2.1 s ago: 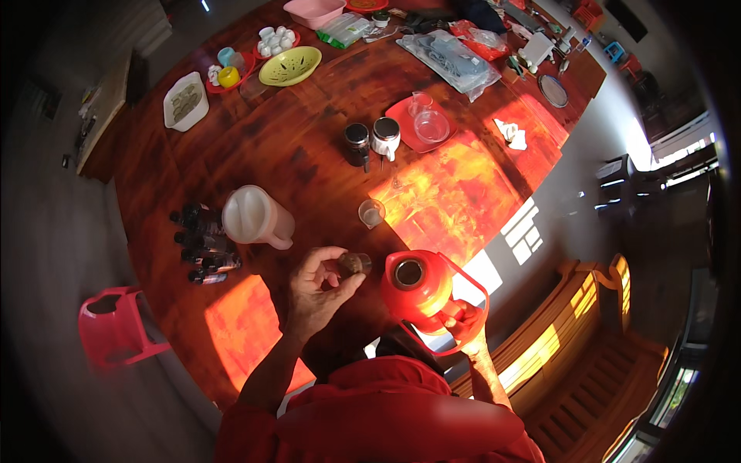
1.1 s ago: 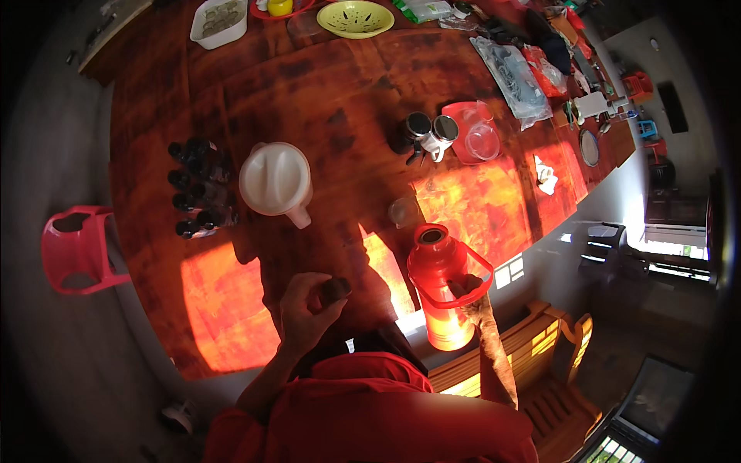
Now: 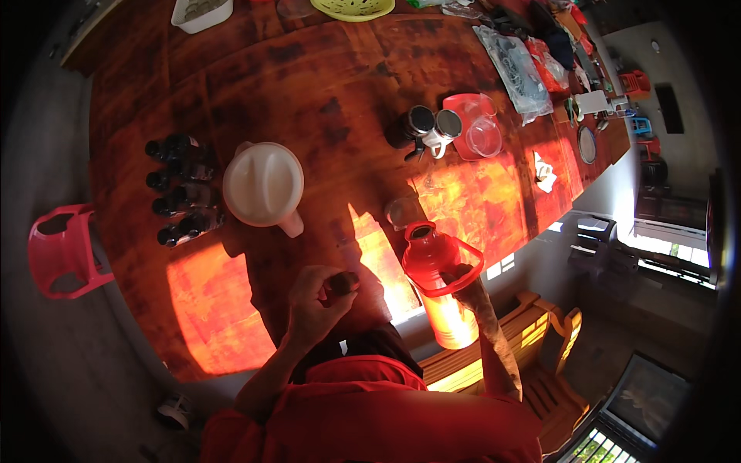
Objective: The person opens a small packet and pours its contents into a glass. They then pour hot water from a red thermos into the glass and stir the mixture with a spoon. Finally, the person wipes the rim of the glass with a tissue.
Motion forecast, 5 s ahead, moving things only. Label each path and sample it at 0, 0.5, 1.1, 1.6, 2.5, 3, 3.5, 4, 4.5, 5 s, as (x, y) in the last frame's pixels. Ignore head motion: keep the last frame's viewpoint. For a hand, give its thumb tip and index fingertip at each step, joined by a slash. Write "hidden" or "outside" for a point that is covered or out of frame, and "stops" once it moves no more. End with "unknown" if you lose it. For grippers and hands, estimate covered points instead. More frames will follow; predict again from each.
red thermos: (440, 281) (441, 278) (440, 272) (442, 273) (438, 278) (450, 288) (400, 101) (374, 72) (374, 88) (377, 113)
brown cork thermos stopper: (343, 284) (349, 280) (352, 279) (353, 278) (344, 291) (345, 307) (315, 303) (317, 280) (309, 215) (397, 74)
left hand: (352, 295)/(342, 275) (360, 291)/(350, 271) (362, 287)/(351, 271) (362, 287)/(351, 270) (355, 298)/(343, 282) (352, 313)/(338, 295) (328, 313)/(309, 292) (328, 294)/(312, 268) (310, 236)/(297, 201) (389, 92)/(398, 56)
right hand: (440, 275)/(446, 279) (442, 272)/(444, 273) (442, 266)/(448, 272) (444, 267)/(447, 268) (452, 277)/(452, 275) (492, 305)/(486, 303) (430, 138)/(429, 131) (385, 95)/(385, 102) (371, 126)/(378, 121) (366, 154)/(375, 147)

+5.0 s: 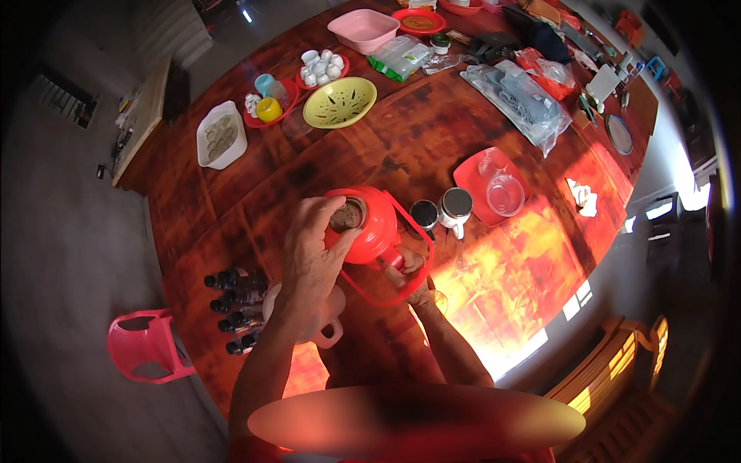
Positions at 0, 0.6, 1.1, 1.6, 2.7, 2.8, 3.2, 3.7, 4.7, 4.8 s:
clear drinking glass: (435, 303) (435, 303) (435, 303) (428, 304) (428, 394) (432, 403) (497, 422) (594, 364) (579, 259) (581, 260)
crumpled white tissue: (584, 198) (584, 198) (584, 198) (584, 198) (584, 198) (584, 198) (584, 198) (584, 198) (570, 194) (569, 194)
left hand: (349, 229)/(341, 197) (352, 222)/(340, 188) (391, 361)/(387, 350) (403, 387)/(399, 378) (446, 403)/(424, 370) (449, 409)/(429, 379) (494, 410)/(493, 385) (575, 356)/(571, 332) (581, 256)/(564, 251) (582, 254)/(564, 250)
right hand: (380, 263)/(382, 257) (382, 273)/(396, 246) (436, 311)/(451, 266) (423, 321)/(427, 282) (415, 401)/(448, 363) (420, 411)/(455, 373) (484, 435)/(523, 386) (584, 385)/(612, 331) (570, 216)/(569, 193) (569, 214)/(568, 194)

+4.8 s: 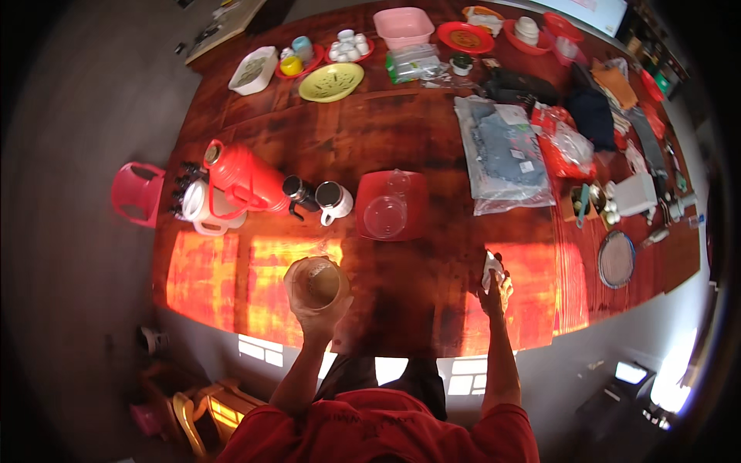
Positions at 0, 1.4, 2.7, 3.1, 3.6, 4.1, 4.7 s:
clear drinking glass: (316, 285) (304, 420) (602, 420) (643, 384) (677, 352) (696, 326) hidden
crumpled white tissue: (492, 270) (348, 413) hidden (606, 418) (650, 380) (674, 374) (682, 359)
left hand: (348, 293)/(308, 263) (343, 423)/(292, 398) (590, 432)/(613, 401) (632, 403)/(650, 362) (665, 371)/(681, 335) (687, 340)/(699, 313) unknown
right hand: (481, 289)/(492, 269) (345, 384)/(329, 369) (580, 420)/(578, 406) (618, 398)/(613, 388) (654, 370)/(655, 362) (675, 369)/(673, 366) (682, 360)/(680, 357)

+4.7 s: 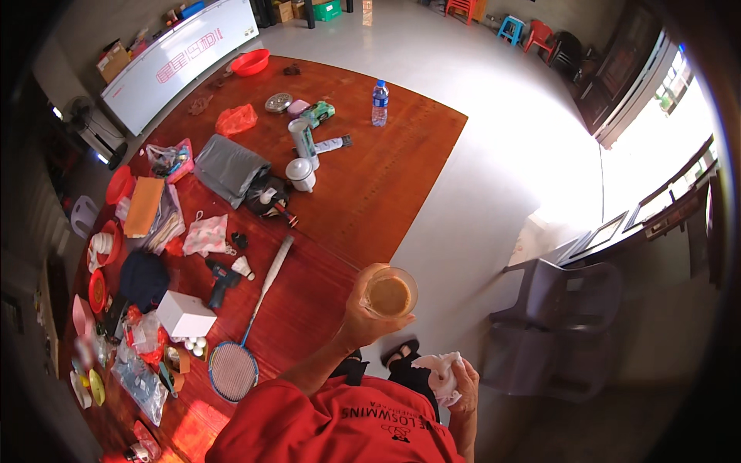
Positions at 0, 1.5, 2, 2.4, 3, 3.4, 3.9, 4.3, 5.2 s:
clear drinking glass: (389, 294) (511, 68) (488, 44) (462, 26) (410, 3) outside outside outside (255, 3)
crumpled white tissue: (441, 375) (523, 92) (502, 71) (480, 38) (421, 14) (384, 13) outside outside (270, 7)
left hand: (411, 319)/(386, 267) (523, 74)/(504, 62) (499, 48)/(480, 40) (473, 28)/(455, 22) (418, 3)/(403, 1) outside outside outside (261, 0)/(250, 4)
right hand: (457, 361)/(449, 359) (513, 79)/(507, 81) (489, 61)/(482, 67) (475, 32)/(472, 36) (407, 10)/(407, 14) (374, 13)/(372, 16) outside outside/(305, 0) (262, 9)/(261, 11)

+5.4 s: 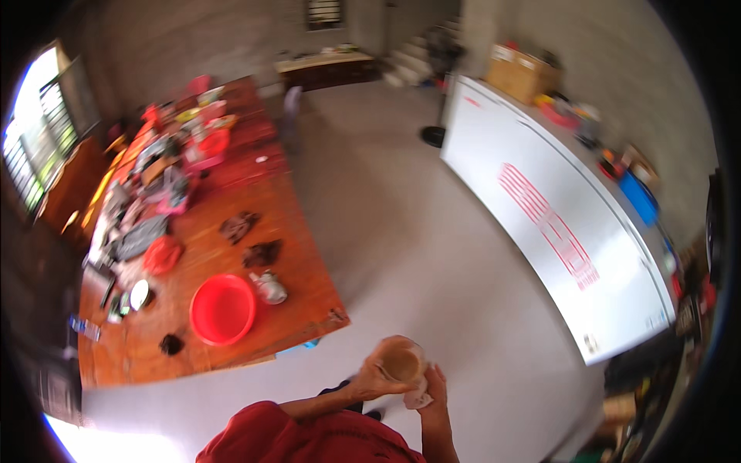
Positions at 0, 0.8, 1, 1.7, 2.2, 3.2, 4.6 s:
clear drinking glass: (402, 362) (390, 203) (371, 168) (315, 120) (292, 97) (246, 88) (228, 100)
crumpled white tissue: (417, 396) (474, 283) (464, 222) (387, 167) (337, 116) (249, 86) (234, 132)
left hand: (415, 386)/(408, 343) (410, 210)/(384, 191) (390, 168)/(360, 161) (329, 118)/(307, 118) (303, 95)/(284, 97) (255, 85)/(241, 87) (235, 96)/(222, 104)
right hand: (429, 361)/(419, 356) (473, 273)/(467, 272) (458, 216)/(459, 217) (385, 162)/(382, 163) (336, 113)/(335, 113) (246, 87)/(243, 87) (227, 125)/(228, 125)

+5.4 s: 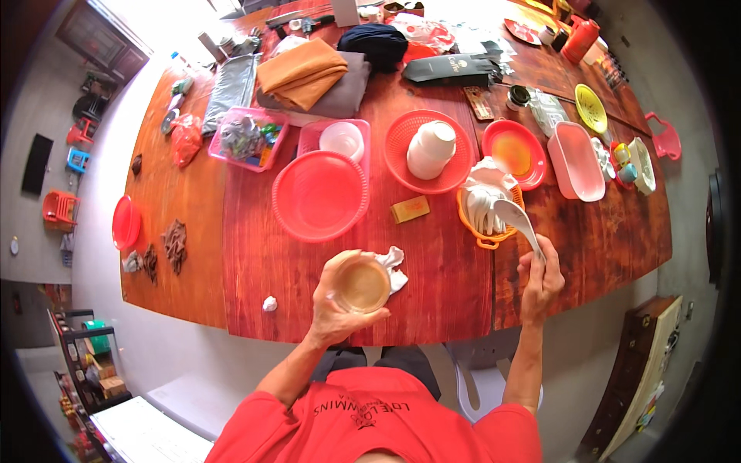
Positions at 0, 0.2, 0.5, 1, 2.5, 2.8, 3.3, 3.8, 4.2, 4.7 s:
clear drinking glass: (361, 285) (353, 296) (338, 318) (322, 338) (312, 336) (310, 338) (271, 327) (235, 335) (241, 354) (249, 365)
white soup spoon: (518, 222) (456, 278) (332, 340) (323, 332) (305, 346) (301, 347) (258, 351) (233, 345) (232, 371) hidden
left hand: (390, 313)/(358, 252) (380, 326)/(348, 266) (364, 344)/(334, 293) (348, 359)/(317, 315) (337, 356)/(307, 317) (332, 361)/(305, 316) (282, 364)/(285, 304) (231, 377)/(262, 300) (237, 393)/(265, 322) (255, 402)/(285, 346)
right hand: (537, 255)/(537, 237) (491, 329)/(492, 315) (372, 376)/(354, 373) (342, 355)/(335, 345) (324, 364)/(314, 354) (329, 361)/(318, 353) (284, 379)/(283, 375) (255, 358)/(250, 345) (257, 380)/(249, 369) (265, 415)/(268, 414)

